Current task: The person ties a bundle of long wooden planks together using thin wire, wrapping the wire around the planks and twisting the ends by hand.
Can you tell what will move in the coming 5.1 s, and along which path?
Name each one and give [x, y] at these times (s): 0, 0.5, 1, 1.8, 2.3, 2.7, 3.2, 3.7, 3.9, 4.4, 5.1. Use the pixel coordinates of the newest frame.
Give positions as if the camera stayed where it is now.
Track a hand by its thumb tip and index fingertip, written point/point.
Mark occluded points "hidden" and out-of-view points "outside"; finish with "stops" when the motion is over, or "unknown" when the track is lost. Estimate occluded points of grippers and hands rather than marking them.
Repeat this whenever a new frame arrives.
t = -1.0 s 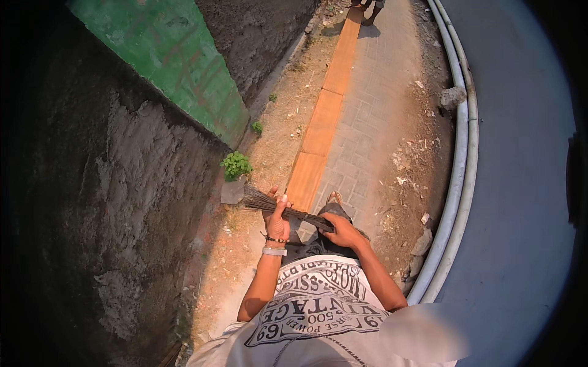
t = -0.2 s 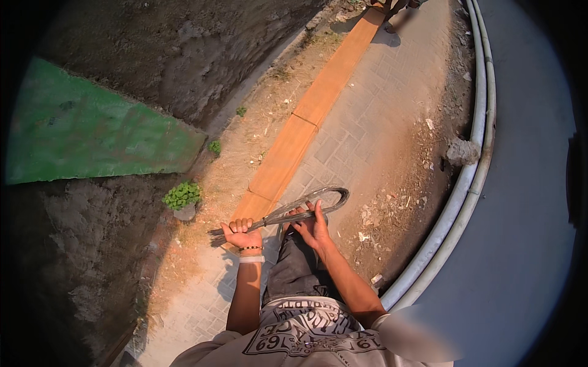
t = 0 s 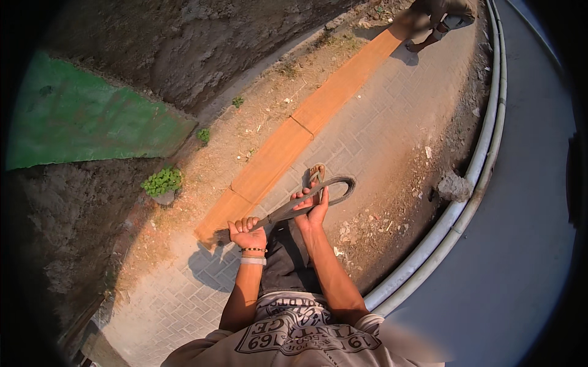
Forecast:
looped bundle of thin dark wire: [287, 209] [408, 54] [340, 98] [319, 109] [321, 113] [315, 112] [313, 117] [315, 120] [316, 120] [313, 120] [310, 122]
left hand: [228, 218]/[239, 230] [269, 172]/[280, 169] [313, 136]/[305, 141] [302, 139]/[302, 141] [307, 137]/[308, 140] [306, 135]/[305, 142] [306, 134]/[305, 139] [307, 133]/[307, 137] [306, 132]/[306, 138] [307, 131]/[305, 137] [302, 131]/[296, 137]
right hand: [328, 186]/[313, 185] [400, 59]/[406, 54] [346, 107]/[336, 95] [327, 121]/[309, 109] [327, 120]/[310, 117] [322, 120]/[305, 116] [305, 125]/[293, 130] [305, 128]/[298, 131] stops

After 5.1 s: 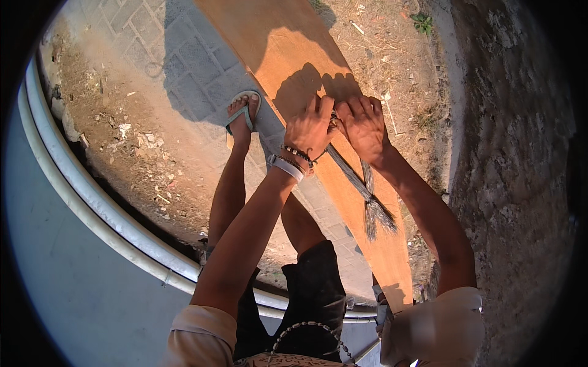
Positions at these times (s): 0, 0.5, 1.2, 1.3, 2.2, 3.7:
looped bundle of thin dark wire: [356, 170] [357, 166] [346, 133] [349, 136] [328, 122] [328, 122]
left hand: [334, 123]/[325, 107] [309, 134]/[306, 131] [300, 121]/[332, 92] [300, 117]/[330, 91] [133, 250]/[130, 248] unknown
right hand: [343, 122]/[342, 106] [348, 178]/[368, 159] [349, 175]/[372, 160] [349, 176]/[366, 164] [311, 263]/[313, 261] [70, 69]/[85, 45]

